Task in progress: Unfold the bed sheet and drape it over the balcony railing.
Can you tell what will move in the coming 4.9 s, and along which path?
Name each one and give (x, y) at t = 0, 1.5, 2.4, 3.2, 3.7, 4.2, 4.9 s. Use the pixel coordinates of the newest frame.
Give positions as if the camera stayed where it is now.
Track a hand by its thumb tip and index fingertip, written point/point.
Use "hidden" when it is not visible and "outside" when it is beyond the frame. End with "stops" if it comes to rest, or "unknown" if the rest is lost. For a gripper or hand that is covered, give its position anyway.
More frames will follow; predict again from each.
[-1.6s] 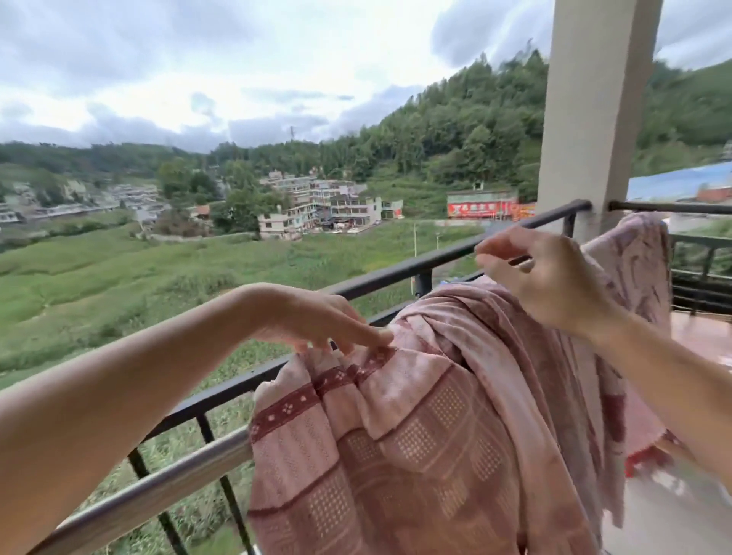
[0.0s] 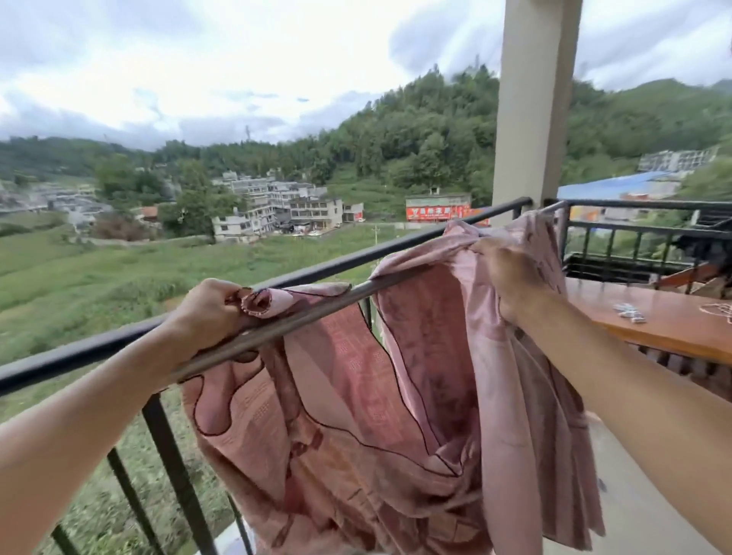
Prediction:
pink patterned bed sheet: (440, 383) (356, 428) (245, 507) outside outside outside outside
left hand: (260, 315)/(252, 323) (192, 399)/(197, 404) (68, 410)/(65, 458) outside unknown
right hand: (472, 245)/(469, 245) (278, 414)/(300, 354) (233, 438)/(233, 444) (34, 442)/(54, 441) outside outside outside

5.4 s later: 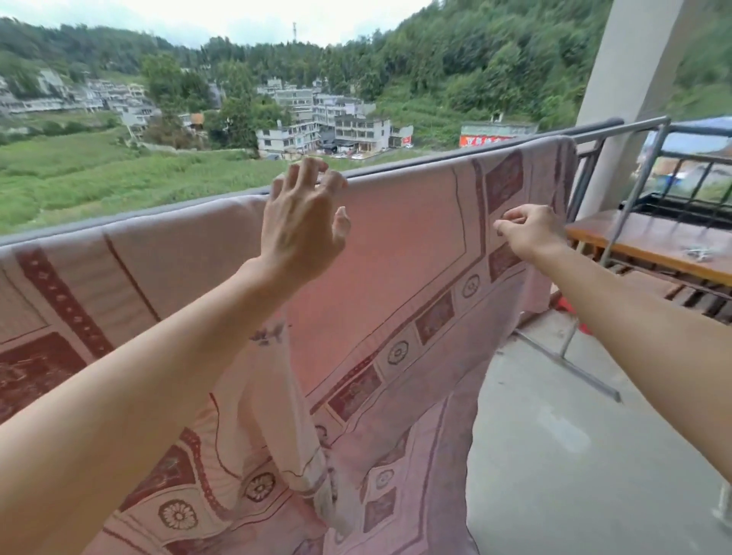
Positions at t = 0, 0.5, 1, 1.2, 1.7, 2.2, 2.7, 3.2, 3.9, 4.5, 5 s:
pink patterned bed sheet: (320, 343) (424, 285) (454, 257) (486, 262) (551, 346) (543, 350) (607, 328) (650, 280) (616, 253) (609, 267) (618, 246)
left hand: (341, 212)/(335, 183) (458, 185)/(455, 157) (512, 156)/(498, 158) (527, 147)/(513, 153) (531, 257)/(525, 259) (577, 390)/(585, 413) (620, 361)/(626, 390) (618, 265)/(596, 261) (611, 145)/(596, 150) (557, 173)/(552, 137) (607, 195)/(619, 197)
right hand: (494, 220)/(500, 219) (575, 208)/(579, 211) (594, 151)/(608, 153) (602, 147)/(594, 162) (619, 252)/(614, 266) (619, 255)/(602, 241) (602, 164)/(607, 186) (637, 125)/(617, 141) (671, 140)/(673, 157) (674, 119)/(682, 130) (684, 165)/(682, 174)

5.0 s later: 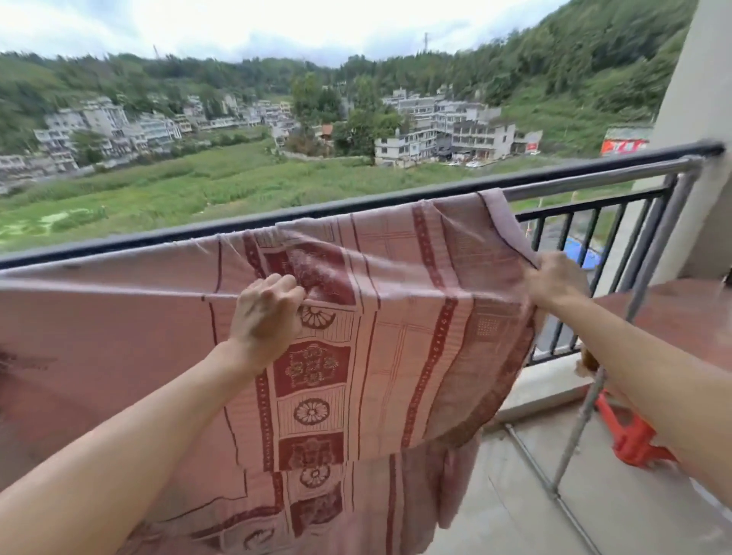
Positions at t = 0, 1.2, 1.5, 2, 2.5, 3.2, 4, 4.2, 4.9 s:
pink patterned bed sheet: (274, 378) (422, 359) (349, 360) (227, 440) (89, 460) outside outside outside outside
left hand: (281, 307)/(287, 313) (453, 258)/(455, 239) (440, 306)/(429, 291) outside outside outside outside outside outside
right hand: (520, 262)/(524, 274) (654, 216)/(652, 227) (576, 207)/(576, 188) (248, 307)/(246, 289) outside outside outside outside outside

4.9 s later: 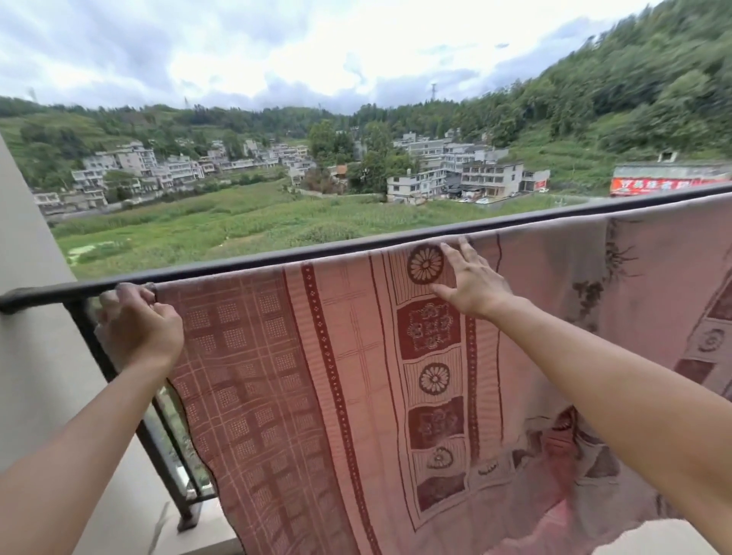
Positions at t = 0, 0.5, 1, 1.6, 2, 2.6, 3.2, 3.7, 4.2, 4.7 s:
pink patterned bed sheet: (503, 378) (558, 323) (592, 287) (598, 275) (615, 273) (616, 274) (628, 269) (622, 270) (543, 297) (478, 321)
left hand: (156, 305)/(149, 304) (448, 253)/(441, 238) (536, 218)/(520, 219) (534, 217)/(515, 220) (557, 209)/(541, 208) (558, 217)/(540, 218) (556, 221)/(535, 220) (557, 223)/(551, 209) (390, 250)/(377, 236) (310, 260)/(282, 256)
right hand: (432, 285)/(446, 240) (599, 296)/(613, 280) (636, 210)/(638, 199) (663, 194)/(659, 199) (632, 199)/(625, 196) (673, 193)/(666, 199) (665, 192)/(657, 191) (597, 196)/(591, 196) (558, 198)/(561, 209) (438, 233)/(452, 237)

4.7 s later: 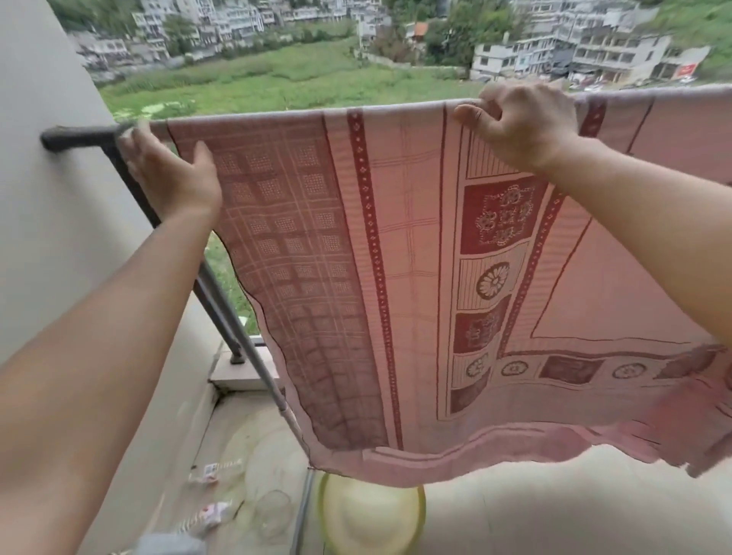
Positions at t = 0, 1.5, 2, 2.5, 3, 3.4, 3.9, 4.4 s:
pink patterned bed sheet: (492, 292) (453, 285) (453, 296) (478, 294) (448, 289) (457, 288) (461, 271) (468, 273)
left hand: (198, 136)/(152, 124) (226, 295)/(228, 300) (170, 210)/(176, 215) (168, 251)/(169, 269) (155, 259)/(156, 252) (87, 108)/(79, 122) (119, 87)/(122, 99) (191, 88)/(158, 48)
right hand: (456, 105)/(488, 120) (432, 98)/(428, 90) (407, 207)/(415, 210) (395, 226)/(391, 221) (391, 86)/(418, 130) (411, 72)/(424, 90) (403, 86)/(442, 114) (411, 95)/(423, 99)

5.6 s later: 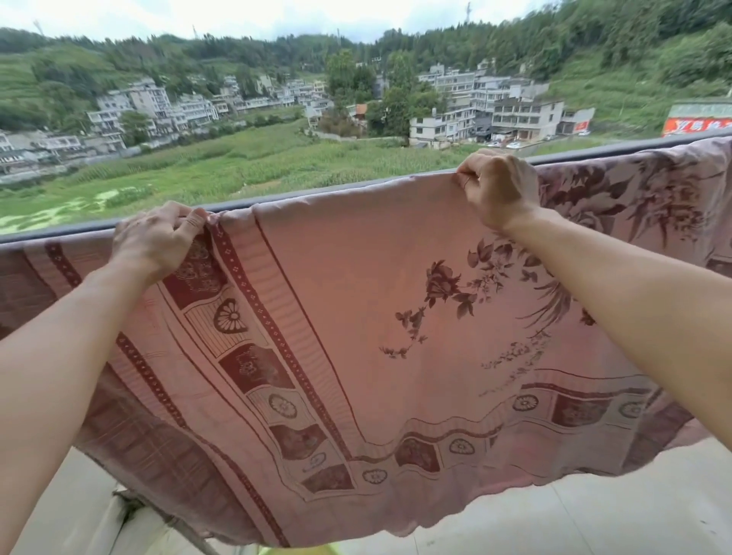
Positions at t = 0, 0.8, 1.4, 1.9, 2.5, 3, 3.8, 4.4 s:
pink patterned bed sheet: (423, 332) (489, 301) (550, 285) (601, 278) (634, 251) (696, 238) outside outside
left hand: (202, 207)/(189, 214) (451, 154)/(441, 151) (482, 154)/(450, 156) (631, 135)/(600, 138) (710, 128)/(671, 154) (713, 127)/(685, 149) outside outside
right hand: (462, 172)/(463, 176) (510, 256)/(510, 255) (668, 134)/(660, 142) (716, 210)/(714, 221) outside outside outside outside

